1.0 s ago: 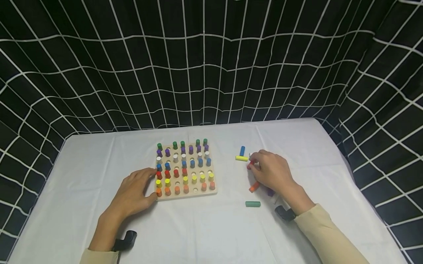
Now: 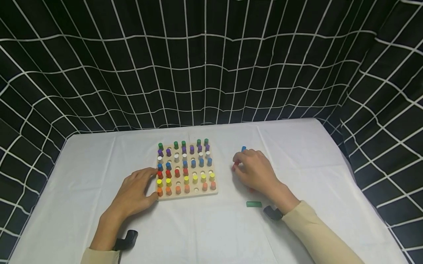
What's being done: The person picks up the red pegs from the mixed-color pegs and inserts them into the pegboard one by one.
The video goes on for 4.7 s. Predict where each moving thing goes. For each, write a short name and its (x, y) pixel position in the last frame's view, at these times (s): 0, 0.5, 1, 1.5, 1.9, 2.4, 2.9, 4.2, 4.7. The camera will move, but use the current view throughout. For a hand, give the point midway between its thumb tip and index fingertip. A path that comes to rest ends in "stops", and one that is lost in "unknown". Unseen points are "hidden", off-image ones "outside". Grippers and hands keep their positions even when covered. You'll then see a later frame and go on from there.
red peg: (235, 164) (224, 165) hidden hidden hidden hidden hidden (194, 171) (194, 171)
right hand: (242, 161) (230, 162) (225, 162) (218, 163) (211, 164) (205, 165) (203, 167) (208, 167) (222, 165)

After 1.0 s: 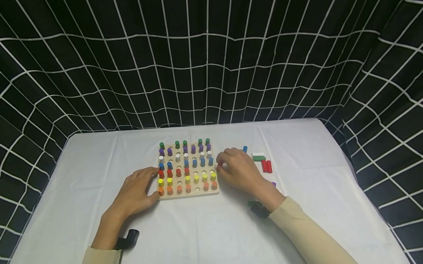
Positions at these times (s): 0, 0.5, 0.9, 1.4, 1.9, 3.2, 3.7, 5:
right hand: (226, 162) (219, 163) (212, 164) (206, 165) (205, 167) (209, 167) (223, 165) (254, 161)

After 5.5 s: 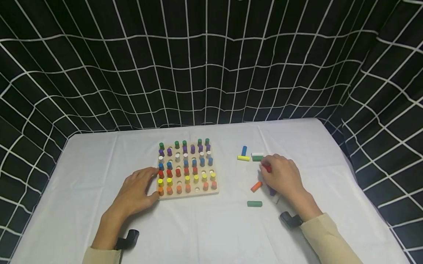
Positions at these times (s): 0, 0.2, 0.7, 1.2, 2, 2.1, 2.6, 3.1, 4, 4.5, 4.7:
red peg: (263, 166) (263, 165) (261, 165) (261, 166) (263, 163) (263, 163) (261, 161) (250, 162) (227, 163) hidden hidden
right hand: (267, 162) (270, 163) (268, 166) (270, 167) (267, 160) (266, 160) (264, 158) (256, 160) (234, 161) (223, 162) (220, 162)

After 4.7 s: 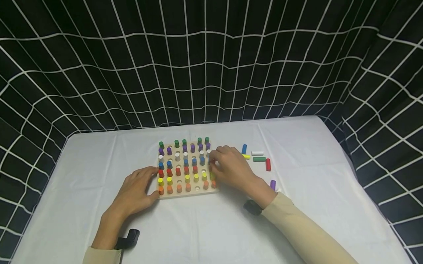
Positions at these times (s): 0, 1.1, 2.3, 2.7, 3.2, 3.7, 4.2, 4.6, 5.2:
right hand: (220, 161) (212, 163) (230, 159) (240, 158) (253, 161) (262, 162) (270, 165) (275, 163) (277, 166)

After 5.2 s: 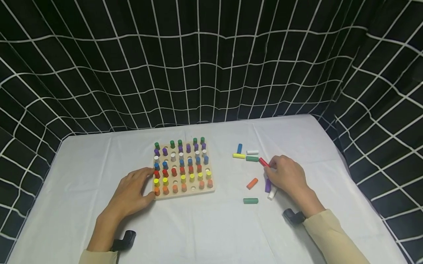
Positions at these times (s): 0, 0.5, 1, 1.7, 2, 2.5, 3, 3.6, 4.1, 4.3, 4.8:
red peg: (264, 163) (264, 162) (265, 162) (260, 161) (252, 163) (233, 161) (221, 162) hidden hidden hidden hidden
right hand: (272, 164) (274, 161) (269, 160) (265, 160) (258, 159) (240, 158) (229, 159) (220, 161) (216, 162) stops

